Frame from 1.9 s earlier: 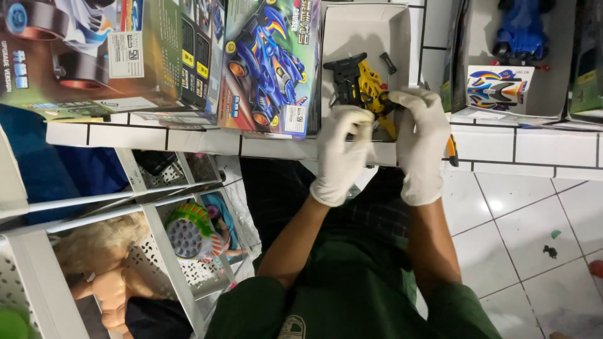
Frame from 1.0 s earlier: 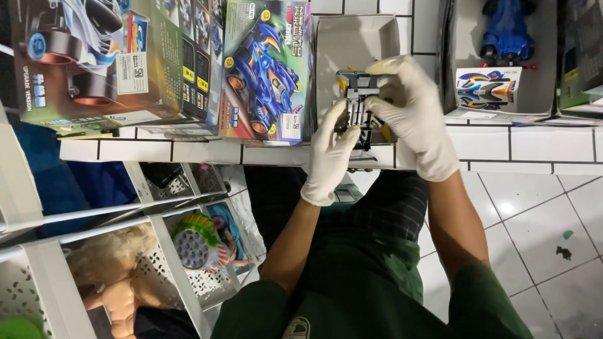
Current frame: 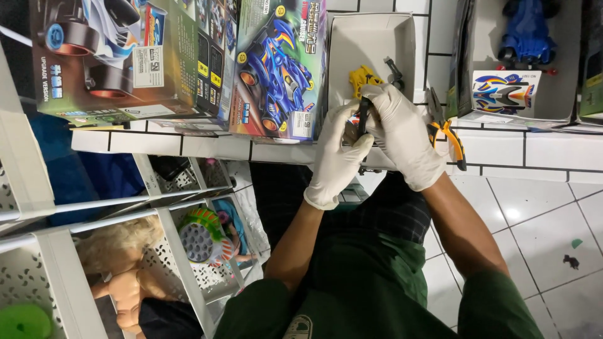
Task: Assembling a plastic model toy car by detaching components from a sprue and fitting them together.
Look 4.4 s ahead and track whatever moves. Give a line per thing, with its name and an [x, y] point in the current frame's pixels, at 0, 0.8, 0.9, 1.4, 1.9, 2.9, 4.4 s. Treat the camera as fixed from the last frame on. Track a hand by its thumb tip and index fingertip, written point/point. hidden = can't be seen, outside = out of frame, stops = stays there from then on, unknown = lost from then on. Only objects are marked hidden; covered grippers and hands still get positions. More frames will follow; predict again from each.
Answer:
black toy car chassis: [362, 121] [362, 120] [362, 121] [365, 111] [367, 114] [362, 88] [367, 95]
white cardboard box tray: [371, 72] [371, 72] [371, 72] [371, 72] [371, 72] [371, 72] [383, 79]
left hand: [369, 136]/[357, 99] [368, 136]/[358, 103] [367, 135]/[356, 103] [361, 129]/[352, 96] [369, 131]/[358, 98] [385, 124]/[373, 85] [362, 157]/[356, 124]
right hand: [376, 110]/[363, 94] [372, 114]/[361, 92] [373, 112]/[361, 91] [377, 71]/[385, 59] [373, 103]/[374, 93] [402, 99]/[404, 76] [404, 5]/[408, 2]

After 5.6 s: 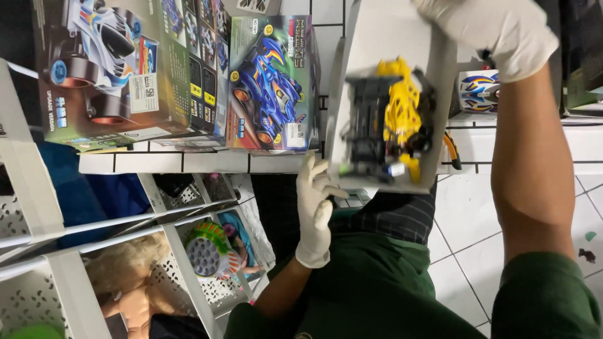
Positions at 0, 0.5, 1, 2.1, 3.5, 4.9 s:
black toy car chassis: hidden [354, 194] [351, 164] hidden hidden hidden
yellow toy car body shell: hidden [385, 178] [377, 150] hidden hidden hidden
white cardboard box tray: hidden [377, 173] [370, 145] hidden hidden hidden
box lid with white race car picture: hidden [368, 67] [389, 38] [386, 91] [373, 82] [373, 85]
left hand: [324, 200]/[308, 160] [326, 212]/[318, 177] [334, 186]/[327, 158] [342, 161]/[331, 145] [380, 153]/[401, 121] [378, 162]/[379, 125]

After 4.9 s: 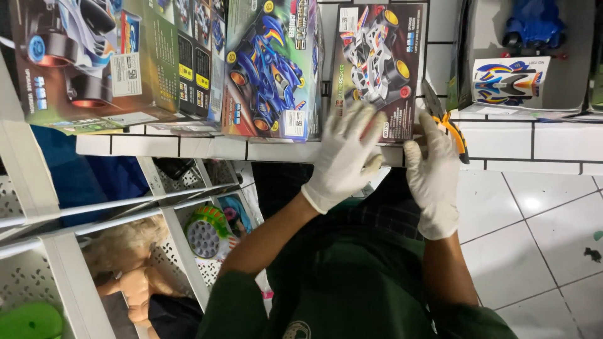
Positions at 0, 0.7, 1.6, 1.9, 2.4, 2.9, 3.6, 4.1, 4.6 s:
box lid with white race car picture: [379, 72] [384, 63] [264, 57] stops
white cardboard box tray: [529, 55] [529, 55] [538, 35] [471, 50] [373, 101] [371, 103] [377, 88] stops
blue toy car body shell: [535, 24] [535, 24] [552, 16] [483, 25] [384, 86] [375, 82] [369, 105] [371, 93] [370, 89]
blue and orange sticker sheet: [510, 81] [510, 81] [508, 81] [451, 98] [372, 147] [382, 146] stops
left hand: [380, 154]/[383, 116] [362, 179]/[357, 141] [321, 157]/[317, 134] [359, 175]/[350, 137] [360, 164]/[355, 133] [357, 166]/[354, 144] [374, 117]/[363, 90] [370, 113]/[350, 86] [370, 108]/[348, 82]
right hand: [405, 136]/[424, 111] [424, 127]/[438, 110] [477, 116]/[482, 101] [424, 135]/[424, 129] [381, 162]/[386, 153] [381, 112]/[382, 75] [375, 143]/[384, 109] [393, 128]/[399, 125] [385, 130]/[390, 115]

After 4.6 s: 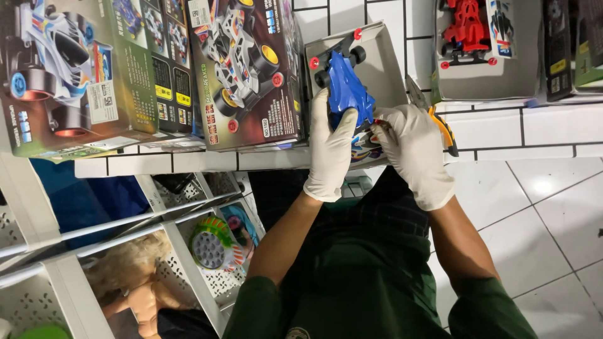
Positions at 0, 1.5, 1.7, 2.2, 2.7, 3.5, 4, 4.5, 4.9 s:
blue toy car body shell: [349, 91] [351, 93] [351, 93] [356, 96] [349, 93] [358, 120] [365, 113] [376, 110] [361, 103]
left hand: [354, 109]/[330, 86] [366, 108]/[331, 86] [364, 110]/[330, 88] [371, 114]/[326, 90] [366, 112]/[325, 91] [354, 136]/[350, 114] [358, 139]/[358, 110] [362, 139]/[357, 99] [352, 129]/[348, 92]
right hand: [373, 129]/[375, 115] [359, 146]/[366, 136] [366, 148]/[369, 138] [372, 126]/[383, 120] [376, 126]/[387, 127] [386, 82]/[382, 76] [389, 80]/[389, 76] [386, 88]/[396, 80] [389, 104]/[396, 91]

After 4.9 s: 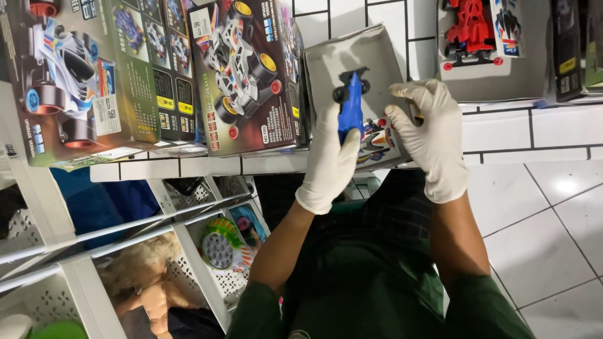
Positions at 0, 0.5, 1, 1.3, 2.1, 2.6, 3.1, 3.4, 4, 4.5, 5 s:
blue toy car body shell: [351, 108] [355, 109] [372, 102] [363, 101] stops
black toy car chassis with wheels: hidden [338, 90] [328, 111] [346, 111] [346, 110] [358, 110] [358, 104] [360, 109] [373, 98] [392, 122] [359, 108]
left hand: [350, 131]/[345, 95] [342, 118]/[326, 94] [321, 128]/[306, 111] [331, 130]/[325, 110] [339, 128]/[331, 107] [372, 146]/[369, 136] [368, 139]/[364, 129] [361, 148]/[355, 150] [350, 149]/[350, 136] [361, 134]/[353, 111] [363, 131]/[353, 120]
right hand: [388, 106]/[394, 92] [345, 148]/[370, 107] [387, 127]/[398, 86] [359, 128]/[366, 124] [379, 131]/[381, 112] [391, 126]/[395, 123] [370, 139]/[377, 137] [384, 127]/[392, 129] [393, 122]/[397, 118] [409, 112]/[410, 106] [394, 121]/[391, 115]

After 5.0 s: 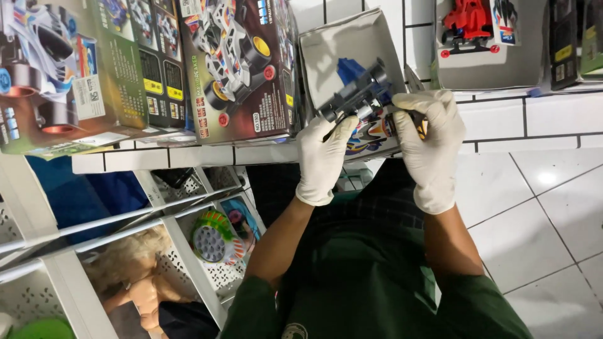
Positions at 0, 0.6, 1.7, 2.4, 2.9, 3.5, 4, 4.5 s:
black toy car chassis with wheels: [355, 97] [384, 105] [343, 90] stops
small black wheel with axle: [403, 122] [400, 126] [387, 137] [385, 131] [386, 128] [380, 150] [380, 146] [380, 141]
left hand: [361, 121]/[350, 109] [363, 124]/[356, 109] [375, 137]/[375, 138] [379, 133]/[376, 133] [377, 131]/[380, 130] [368, 154]/[370, 140] [336, 153]/[344, 122] [367, 147]/[367, 115]
right hand: [392, 110]/[390, 103] [388, 111]/[390, 108] [378, 133]/[386, 125] [385, 133]/[395, 124] [391, 118]/[390, 116] [382, 146]/[391, 151] [388, 131]/[398, 112] [384, 139]/[378, 129]

